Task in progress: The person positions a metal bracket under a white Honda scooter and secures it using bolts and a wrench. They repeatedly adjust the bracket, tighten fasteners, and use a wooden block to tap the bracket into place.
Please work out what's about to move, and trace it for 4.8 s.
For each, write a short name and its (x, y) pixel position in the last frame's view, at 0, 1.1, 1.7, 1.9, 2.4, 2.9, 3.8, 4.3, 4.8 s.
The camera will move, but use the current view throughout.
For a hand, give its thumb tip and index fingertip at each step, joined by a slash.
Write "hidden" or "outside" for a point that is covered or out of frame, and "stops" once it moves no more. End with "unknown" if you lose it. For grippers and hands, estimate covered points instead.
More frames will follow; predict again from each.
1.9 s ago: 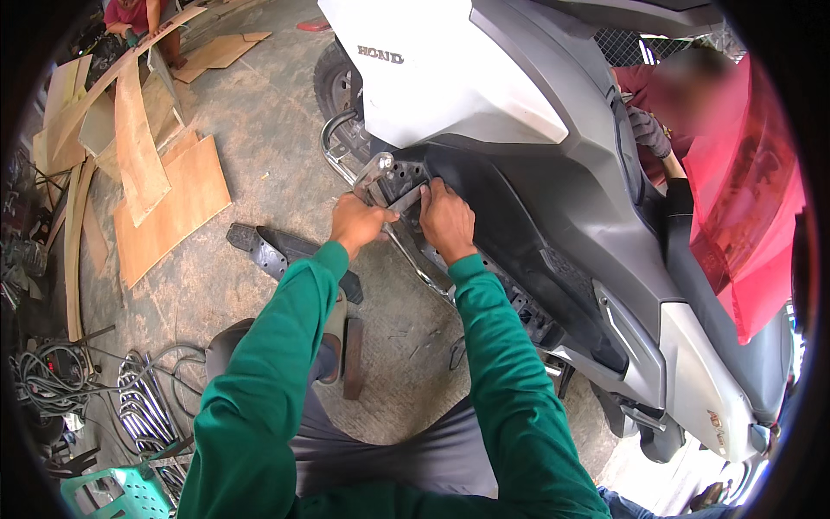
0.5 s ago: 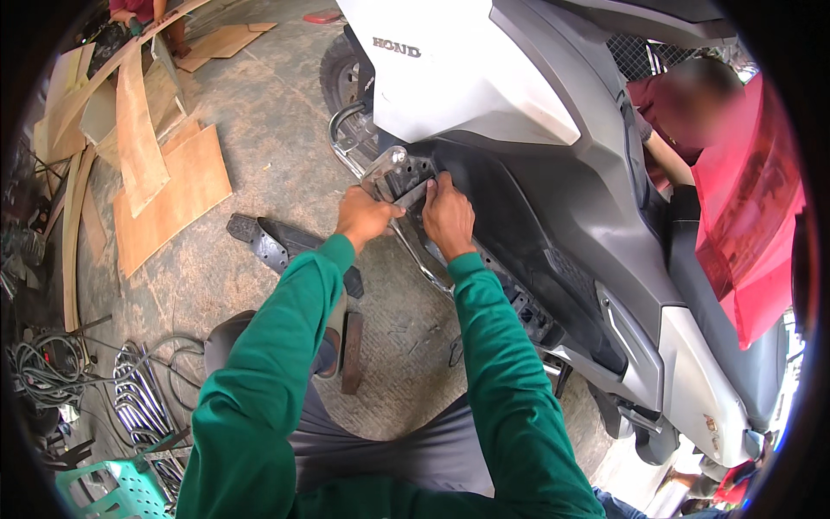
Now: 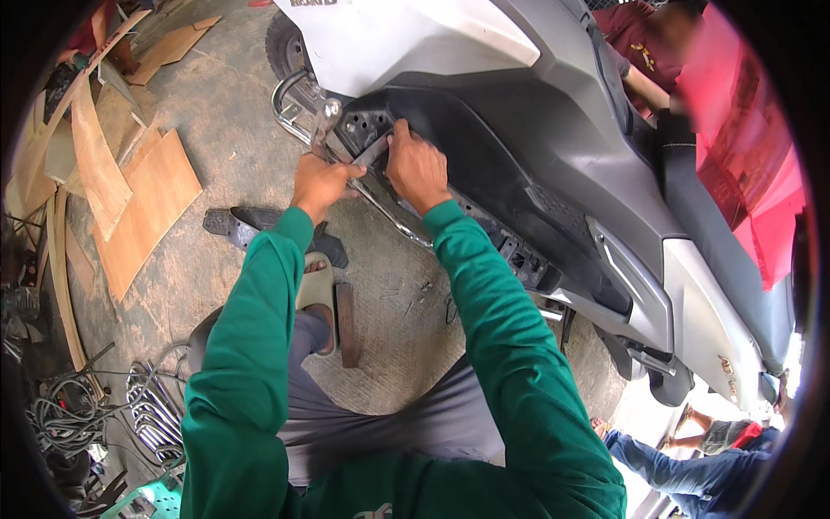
thin metal pin tool: hidden (422, 287) (403, 331) (495, 289) (491, 284) (490, 296) (485, 305) (480, 305) (481, 294)
left hand: (364, 169)/(352, 162) (353, 169)/(344, 167) (349, 165)/(339, 161) (349, 165)/(339, 161) (380, 218)/(367, 221) (450, 254)/(457, 265) (427, 253)/(425, 251) (416, 250)/(419, 252) (475, 285)/(474, 277)
right hand: (391, 140)/(400, 136) (411, 305)/(406, 297) (419, 333)/(415, 323) (498, 296)/(507, 285) (497, 290)/(501, 280) (497, 301)/(502, 292) (495, 307)/(500, 302) (489, 311)/(493, 300) (489, 303)/(496, 293)

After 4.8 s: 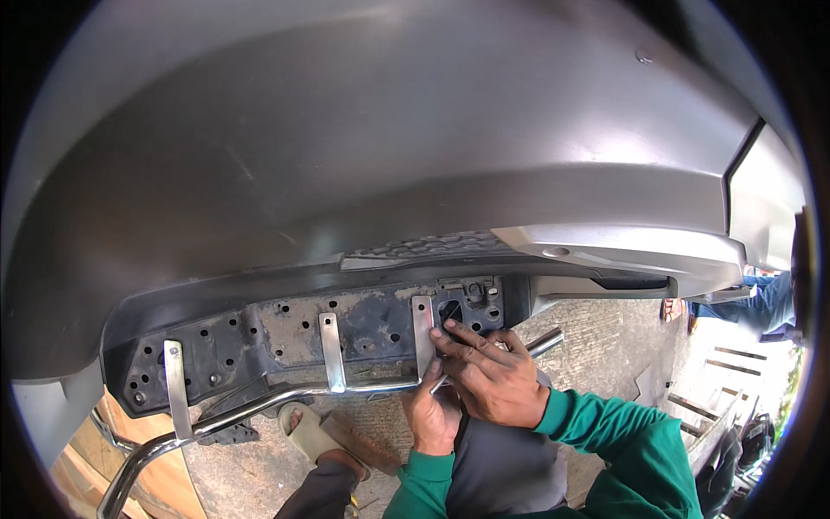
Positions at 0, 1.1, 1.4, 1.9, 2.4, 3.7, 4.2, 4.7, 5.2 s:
chrome tubular guard bracket with three flat tabs: (275, 396) (277, 397) (278, 396) (277, 396) (284, 384) (318, 353) (324, 352) (319, 357) (318, 359)
thin metal pin tool: (438, 383) (441, 375) (444, 370) (422, 300) hidden hidden hidden hidden hidden
left hand: (428, 363)/(423, 344) (434, 355)/(420, 334) (436, 355)/(419, 335) (437, 344)/(423, 334) (441, 332)/(432, 322) (450, 318)/(450, 320) (452, 317)/(448, 321) (444, 321)/(441, 321) (455, 320)/(449, 317)
right hand: (457, 380)/(455, 369) (458, 370)/(452, 358) (462, 370)/(454, 357) (451, 313)/(437, 294) (446, 312)/(436, 295) (442, 279)/(466, 271) (450, 288)/(462, 275) (445, 286)/(461, 274) (468, 284)/(478, 276)

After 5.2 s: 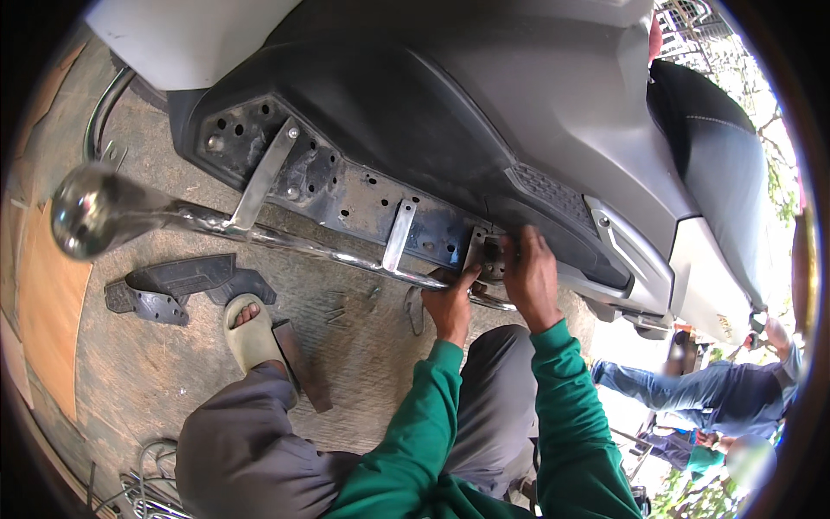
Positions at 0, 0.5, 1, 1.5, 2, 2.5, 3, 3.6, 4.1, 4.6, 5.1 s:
chrome tubular guard bracket with three flat tabs: (327, 253) (316, 248) (313, 263) (311, 266) (304, 265) (302, 266) (313, 251) (320, 252) (320, 251) (327, 259) (324, 263)
thin metal pin tool: hidden (474, 236) (467, 247) (456, 255) (456, 256) (454, 257) (455, 250) (460, 245) hidden hidden hidden
left hand: (474, 266)/(466, 264) (415, 250)/(396, 249) (377, 246)/(367, 254) (373, 253)/(360, 260) (369, 251)/(363, 257) (369, 251)/(360, 260) (269, 248)/(234, 231) (249, 165)/(246, 182) (246, 168)/(237, 179) (257, 168)/(253, 184) (265, 166)/(261, 185)
right hand: (509, 239)/(516, 238) (485, 246)/(491, 238) (478, 259)/(481, 247) (473, 268)/(473, 249) (472, 267)/(472, 250) (471, 268)/(471, 254) (471, 262)/(473, 248) (470, 256)/(475, 245) (378, 342)/(377, 332) (336, 176)/(353, 176) (288, 129)/(311, 132)

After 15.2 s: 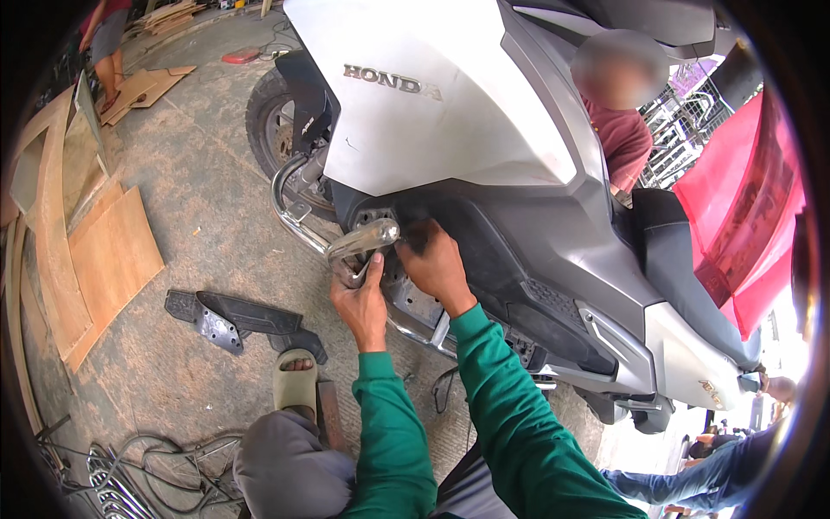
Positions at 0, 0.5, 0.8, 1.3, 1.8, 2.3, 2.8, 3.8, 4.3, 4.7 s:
chrome tubular guard bracket with three flat tabs: (399, 328) (399, 329) (400, 329) (399, 327) (399, 327) (398, 328) (398, 328) (393, 329) (379, 344) (334, 365)
left hand: (373, 254)/(362, 262) (374, 254)/(363, 261) (374, 254)/(363, 260) (374, 254)/(362, 261) (375, 256)/(362, 256) (373, 253)/(362, 261) (372, 253)/(362, 263) (371, 264)/(362, 270) (331, 276)/(333, 282) (248, 288)/(255, 297)
right hand: (405, 238)/(415, 233) (402, 241)/(411, 228) (401, 236)/(411, 235) (396, 241)/(406, 231) (396, 242)/(408, 230) (396, 244)/(407, 231) (395, 240)/(405, 237) (426, 348)/(436, 337) (400, 428)/(400, 414) (448, 453)/(452, 406)

